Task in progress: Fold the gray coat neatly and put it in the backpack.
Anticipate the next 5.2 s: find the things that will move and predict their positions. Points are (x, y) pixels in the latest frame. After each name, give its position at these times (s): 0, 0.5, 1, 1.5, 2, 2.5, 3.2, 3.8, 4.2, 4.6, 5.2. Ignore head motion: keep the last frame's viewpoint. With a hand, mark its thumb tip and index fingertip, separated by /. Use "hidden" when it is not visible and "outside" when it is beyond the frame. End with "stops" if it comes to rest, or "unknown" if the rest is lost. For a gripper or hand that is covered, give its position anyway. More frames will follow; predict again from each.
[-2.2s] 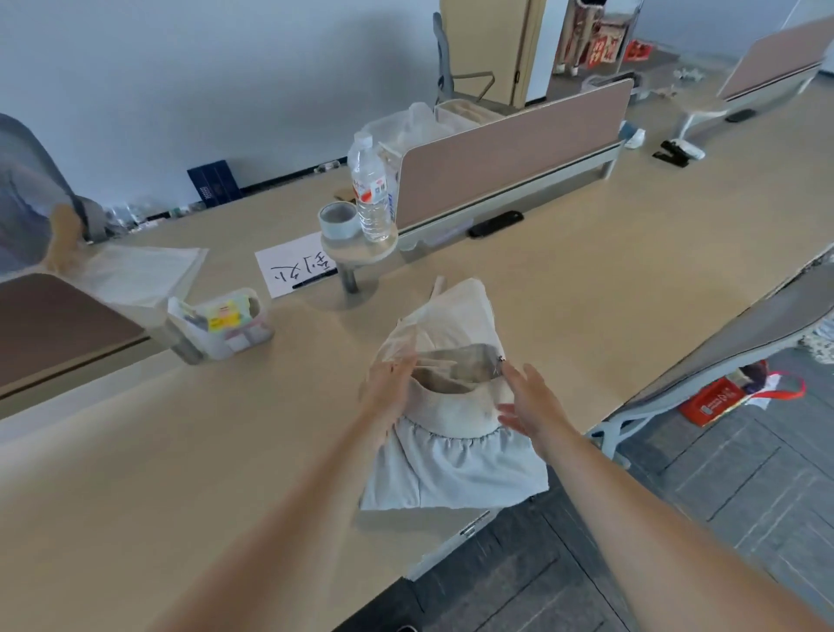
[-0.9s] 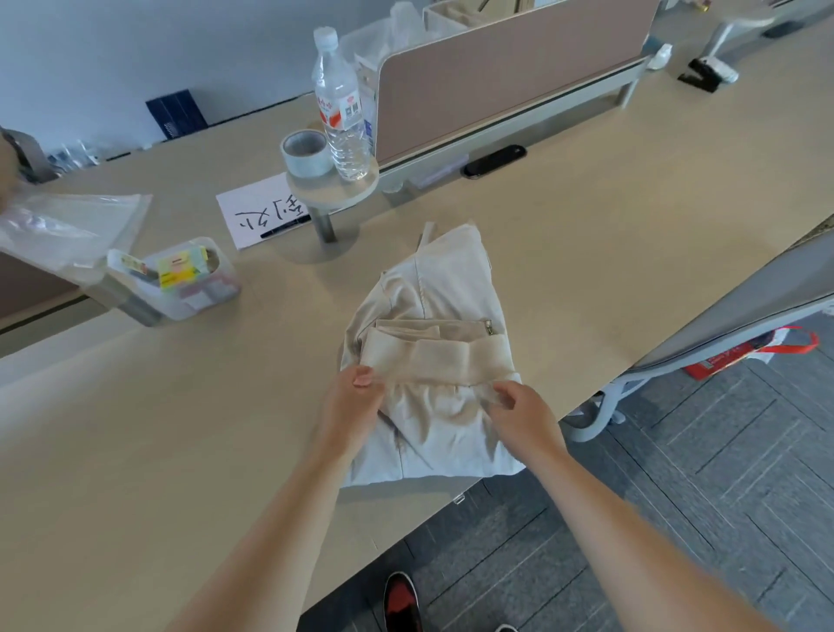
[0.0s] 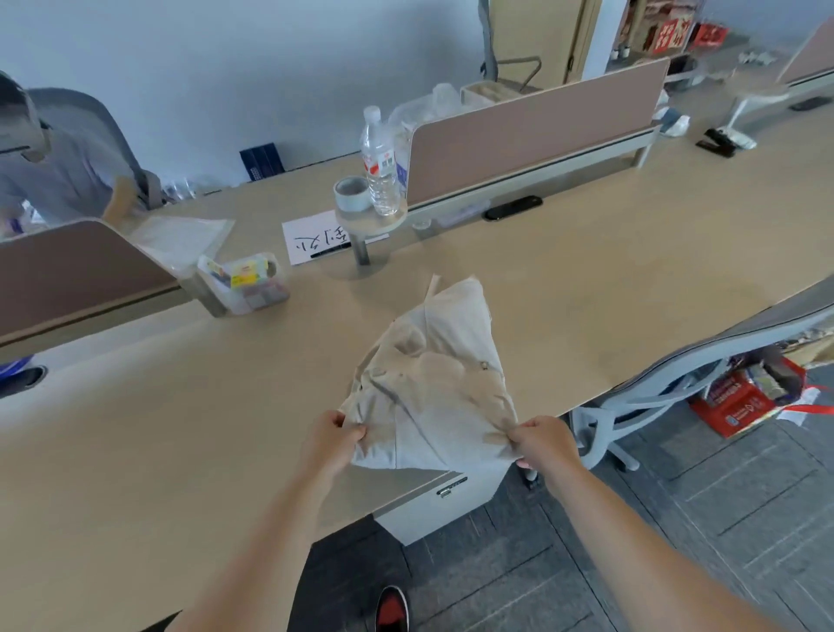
light gray coat: (433, 388) (430, 349) (433, 321) (432, 335) (436, 335) (438, 336) (441, 331) (484, 235) (795, 194) outside hidden
left hand: (360, 433)/(351, 436) (367, 304)/(361, 297) (425, 284)/(427, 278) (416, 304)/(420, 290) (411, 297)/(412, 294) (415, 304)/(392, 312) (416, 325)/(379, 290) (445, 222)/(439, 178) (737, 153)/(745, 78) outside unknown
right hand: (511, 432)/(519, 442) (510, 325)/(515, 332) (454, 288)/(470, 275) (442, 311)/(458, 296) (455, 303)/(458, 300) (453, 314)/(502, 305) (456, 307)/(487, 294) (520, 211)/(587, 163) outside unknown

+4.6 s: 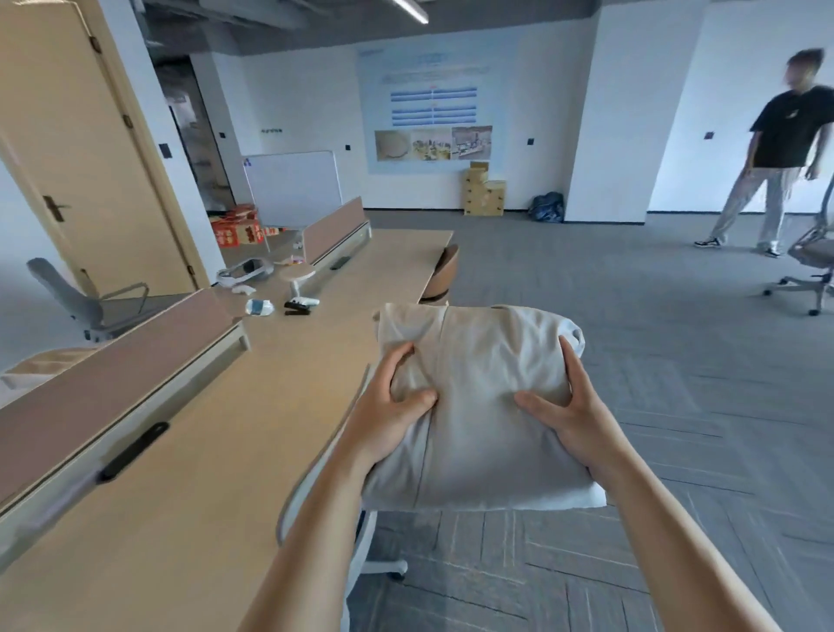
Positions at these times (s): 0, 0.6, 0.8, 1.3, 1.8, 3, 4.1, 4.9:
light gray coat: (477, 407) (661, 346) (642, 317) (619, 257) (553, 230) (488, 249) (461, 338) (457, 351)
left hand: (436, 390)/(416, 342) (638, 319)/(621, 287) (617, 296)/(603, 271) (604, 239)/(593, 224) (547, 219)/(531, 208) (485, 253)/(471, 252) (458, 342)/(447, 348) (454, 356)/(444, 362)
right hand: (513, 395)/(562, 326) (718, 322)/(750, 281) (678, 287)/(711, 256) (643, 233)/(663, 211) (569, 211)/(567, 195) (487, 242)/(470, 239) (453, 332)/(440, 326) (449, 346)/(434, 343)

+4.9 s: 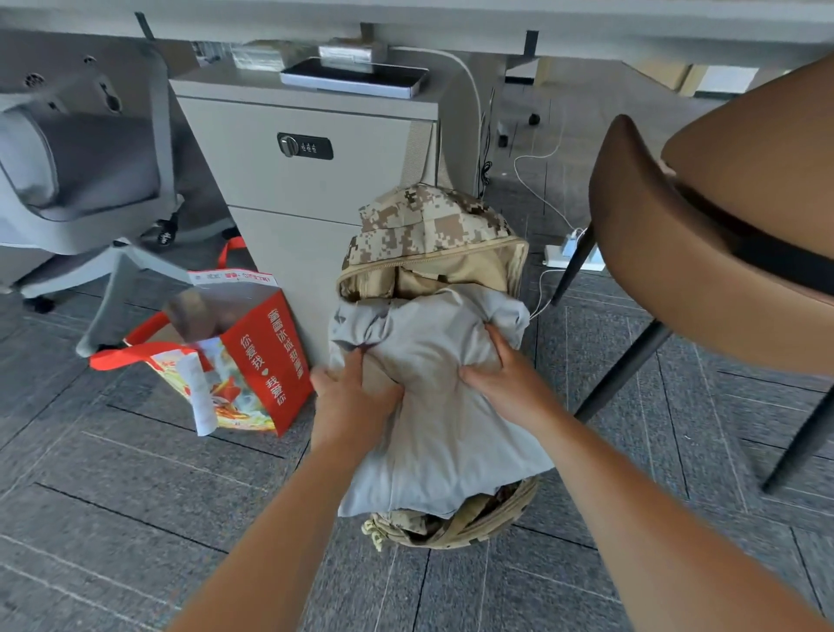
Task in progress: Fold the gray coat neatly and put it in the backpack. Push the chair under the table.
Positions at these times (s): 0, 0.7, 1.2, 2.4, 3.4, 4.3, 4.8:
light gray coat: (434, 401) (436, 417) (437, 417) (449, 421) hidden hidden hidden
left hand: (397, 382)/(357, 344) (441, 372)/(431, 344) (436, 389)/(406, 343) (428, 386)/(401, 354) unknown
right hand: (455, 366)/(484, 321) (459, 354)/(468, 327) (465, 348)/(475, 314) (470, 378)/(498, 332) unknown

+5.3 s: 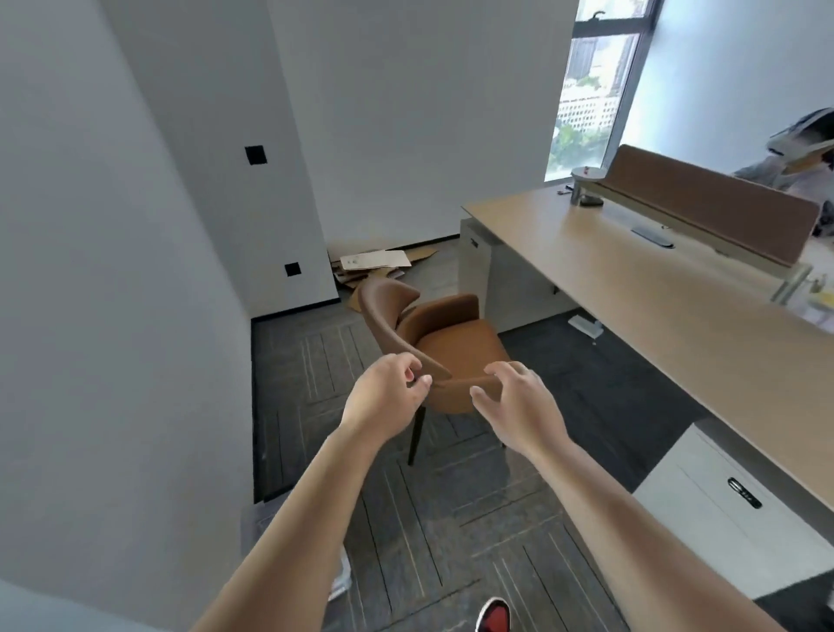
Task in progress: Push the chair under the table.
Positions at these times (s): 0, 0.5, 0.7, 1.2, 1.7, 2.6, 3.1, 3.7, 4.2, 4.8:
brown leather armchair: (440, 345) (440, 345) (440, 345) (440, 345) (440, 345) (429, 350) (450, 347) (490, 341) (531, 341) (555, 340)
left hand: (430, 373)/(421, 365) (406, 264)/(401, 263) (410, 247)/(407, 245) (412, 232)/(411, 234) (402, 243)/(404, 245) (356, 300)/(382, 297) (382, 293)/(402, 291) (430, 286)/(447, 283) (484, 289)/(499, 285) (531, 279)/(540, 272)
right hand: (475, 382)/(487, 365) (443, 258)/(449, 254) (440, 242)/(448, 239) (437, 240)/(449, 241) (428, 253)/(442, 257) (365, 321)/(388, 318) (394, 319)/(411, 315) (431, 288)/(455, 302) (490, 295)/(516, 304) (537, 288)/(571, 292)

